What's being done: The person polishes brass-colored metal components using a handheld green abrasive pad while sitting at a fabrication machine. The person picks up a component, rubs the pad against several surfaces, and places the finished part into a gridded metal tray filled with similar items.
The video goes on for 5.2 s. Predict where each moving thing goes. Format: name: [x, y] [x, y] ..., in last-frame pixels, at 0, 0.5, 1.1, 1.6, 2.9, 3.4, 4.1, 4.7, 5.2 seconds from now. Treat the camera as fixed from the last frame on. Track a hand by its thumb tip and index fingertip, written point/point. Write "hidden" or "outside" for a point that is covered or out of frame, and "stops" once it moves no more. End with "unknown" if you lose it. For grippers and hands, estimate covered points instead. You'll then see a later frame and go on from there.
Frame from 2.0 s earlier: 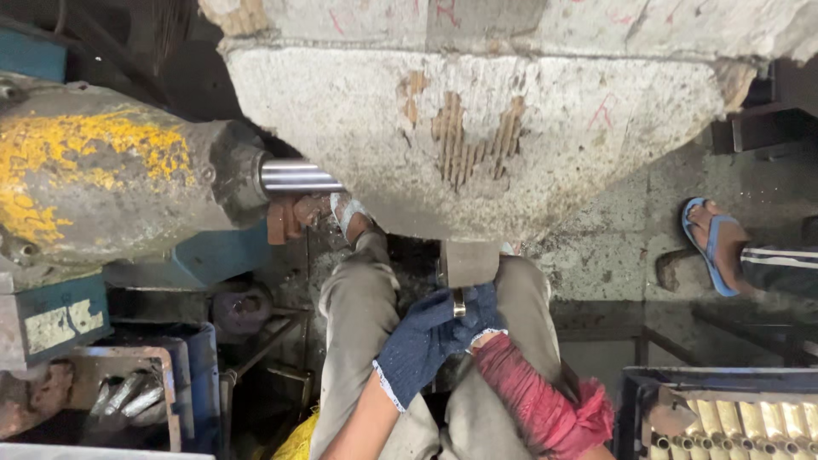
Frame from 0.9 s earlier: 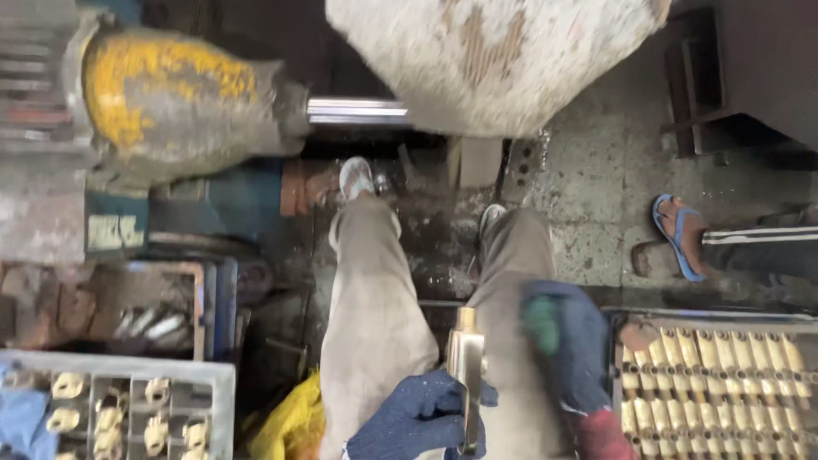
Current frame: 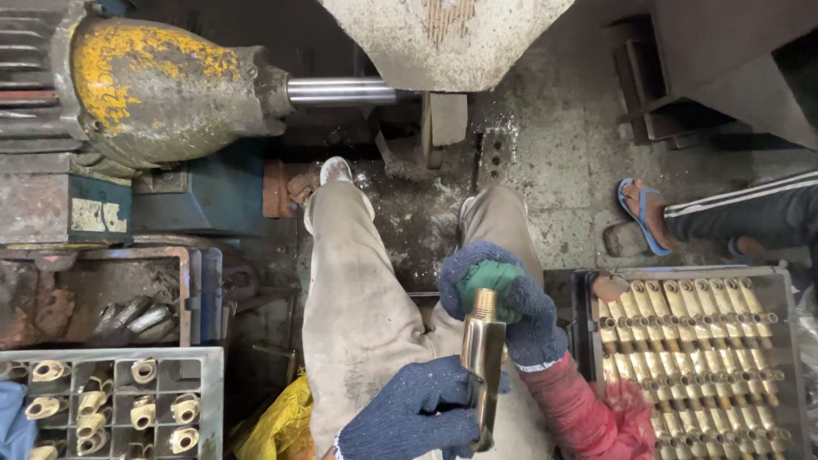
polished brass faucet body: [483, 362] [473, 298] [445, 210] [447, 228] [464, 333] [472, 356] [490, 339] [451, 223] [444, 191]
green cloth pad: [492, 284] [481, 251] [454, 202] hidden [491, 289] [509, 295] [529, 288] [464, 216] [456, 197]
left hand: [474, 423]/[479, 404] [478, 342]/[484, 321] [444, 211]/[458, 204] [444, 212]/[453, 208] [461, 384]/[486, 369] [461, 405]/[472, 377] [478, 383]/[446, 354] [455, 243]/[437, 252] [451, 187]/[436, 206]
right hand: [513, 264]/[470, 268] [495, 223]/[457, 227] [450, 193]/[437, 192] [452, 201]/[434, 198] [493, 266]/[464, 260] [496, 302]/[478, 272] [534, 288]/[524, 272] [463, 197]/[448, 199] [445, 197]/[449, 180]

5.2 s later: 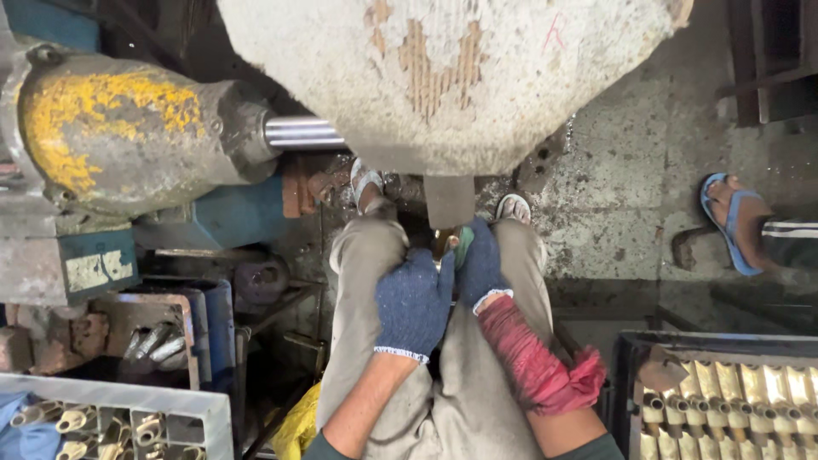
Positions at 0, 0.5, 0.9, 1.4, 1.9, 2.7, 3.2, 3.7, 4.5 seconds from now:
polished brass faucet body: [446, 245] [434, 258] [450, 237] outside [441, 456] [438, 285] [428, 243] [425, 228] outside
green cloth pad: [463, 243] [454, 250] [472, 239] outside [519, 454] [461, 283] [444, 252] [449, 236] outside
left hand: [449, 257]/[431, 274] [446, 249]/[429, 260] [443, 263]/[431, 263] outside outside [412, 328]/[414, 290] [417, 275]/[416, 240] [419, 252]/[406, 245] outside
right hand: [449, 242]/[456, 223] [452, 235]/[448, 218] [455, 258]/[467, 228] outside/[504, 430] [507, 442]/[489, 414] [466, 260]/[446, 254] [454, 227]/[441, 227] [463, 222]/[451, 210] outside/[437, 429]

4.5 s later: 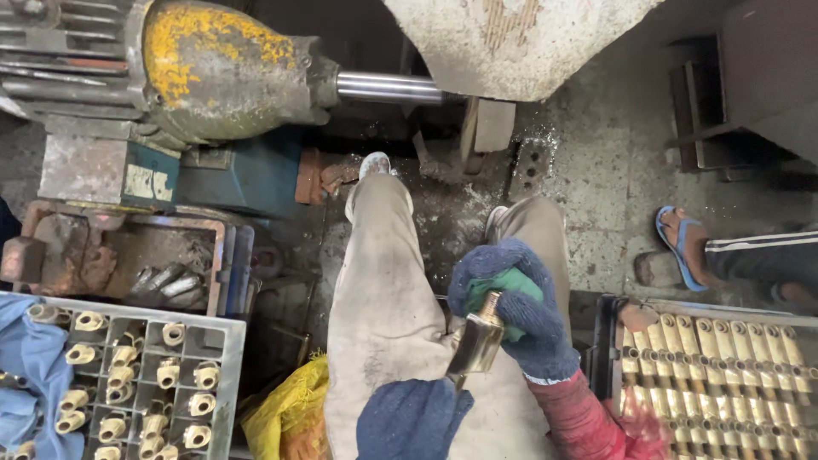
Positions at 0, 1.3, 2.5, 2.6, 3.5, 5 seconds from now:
polished brass faucet body: [476, 342] [504, 357] [532, 342] [530, 338] [454, 356] hidden
green cloth pad: [507, 294] [559, 313] [568, 379] [565, 379] [504, 382] [492, 324]
left hand: [466, 398]/[444, 377] [493, 401]/[475, 342] [503, 347]/[506, 295] [503, 345]/[507, 292] [397, 390]/[405, 352] [237, 366]/[226, 335]
right hand: [508, 306]/[486, 273] [570, 325]/[551, 279] [583, 377]/[569, 334] [576, 376]/[558, 336] [499, 335]/[466, 337] [494, 288]/[459, 305]

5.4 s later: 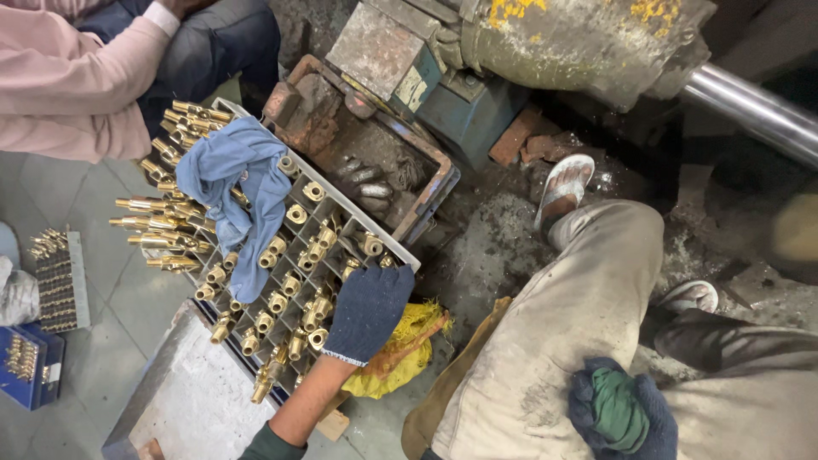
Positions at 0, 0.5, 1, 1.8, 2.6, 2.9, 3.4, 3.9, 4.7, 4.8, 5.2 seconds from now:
polished brass faucet body: [387, 262] [391, 267] [398, 278] [402, 265] [471, 369] [513, 412] [472, 327] [403, 277] stops
green cloth pad: [619, 409] [622, 401] [621, 390] [630, 388] [528, 416] [573, 443] [549, 409] [464, 341] [443, 327] [442, 326] [438, 322]
left hand: [397, 292]/[404, 270] [416, 301]/[416, 276] [380, 311]/[369, 291] [405, 273]/[395, 270] [426, 364]/[434, 346] [453, 404]/[462, 394] [432, 331]/[468, 312] [433, 313]/[452, 298] [479, 363]/[495, 346] [468, 368]/[481, 353] [439, 375]/[440, 354]
right hand: [646, 377]/[592, 364] [648, 369]/[595, 354] [654, 361]/[599, 350] [663, 364]/[611, 346] [530, 379]/[500, 371] [568, 391]/[550, 394] [530, 360]/[515, 370] [459, 332]/[443, 307] [439, 310]/[423, 296] [437, 311]/[419, 292] [428, 300]/[416, 298]

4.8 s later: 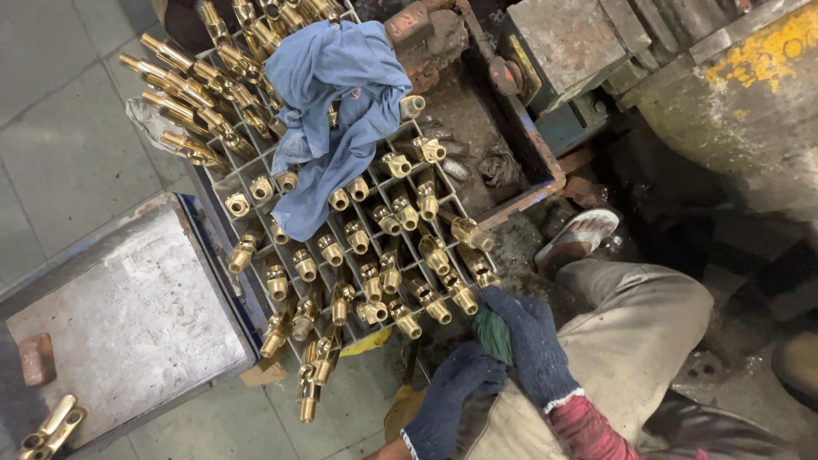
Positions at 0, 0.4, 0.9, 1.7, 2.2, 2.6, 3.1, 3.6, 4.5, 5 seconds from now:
polished brass faucet body: [479, 268] [479, 272] [492, 282] stops
polished brass faucet body: [460, 294] [460, 294] [454, 288] outside outside outside outside outside outside outside
green cloth pad: [495, 336] [491, 330] [633, 452] outside outside outside outside outside outside outside
left hand: [472, 373]/[487, 362] [479, 385]/[482, 363] [451, 318]/[463, 297] outside outside outside outside outside outside outside
right hand: [492, 319]/[480, 293] [490, 305]/[472, 296] [675, 421]/[621, 409] outside outside outside outside outside outside outside

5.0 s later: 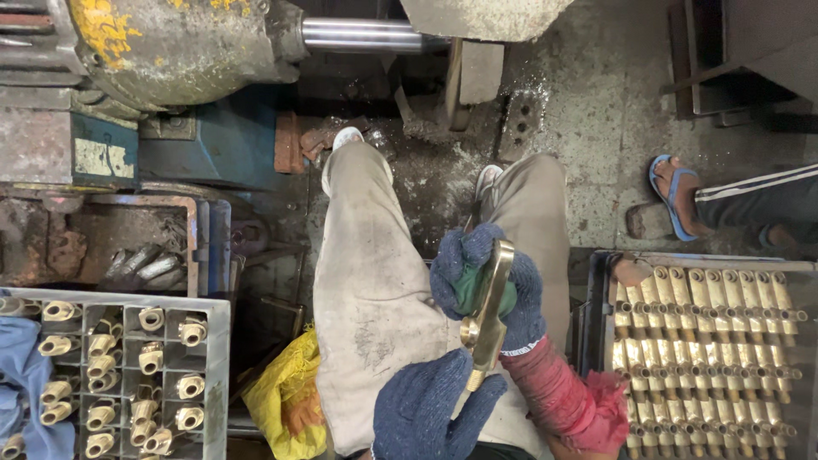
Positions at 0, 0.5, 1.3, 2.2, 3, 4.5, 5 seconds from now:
polished brass faucet body: [487, 314] [493, 320] [479, 337] [445, 346] [487, 299] [436, 181] [460, 217]
green cloth pad: [481, 289] [480, 285] [450, 291] [546, 309] [534, 259] [450, 189] [496, 219]
left hand: [495, 387]/[460, 358] [477, 382]/[449, 325] [483, 389]/[449, 365] [450, 325]/[470, 294] [466, 345]/[441, 311] [452, 171]/[437, 170] [444, 248]/[430, 241]
right hand: [509, 260]/[480, 261] [524, 272]/[487, 265] [482, 277]/[456, 264] [518, 295]/[499, 280] [542, 242]/[510, 241] [445, 166]/[442, 149] [479, 207]/[485, 179]

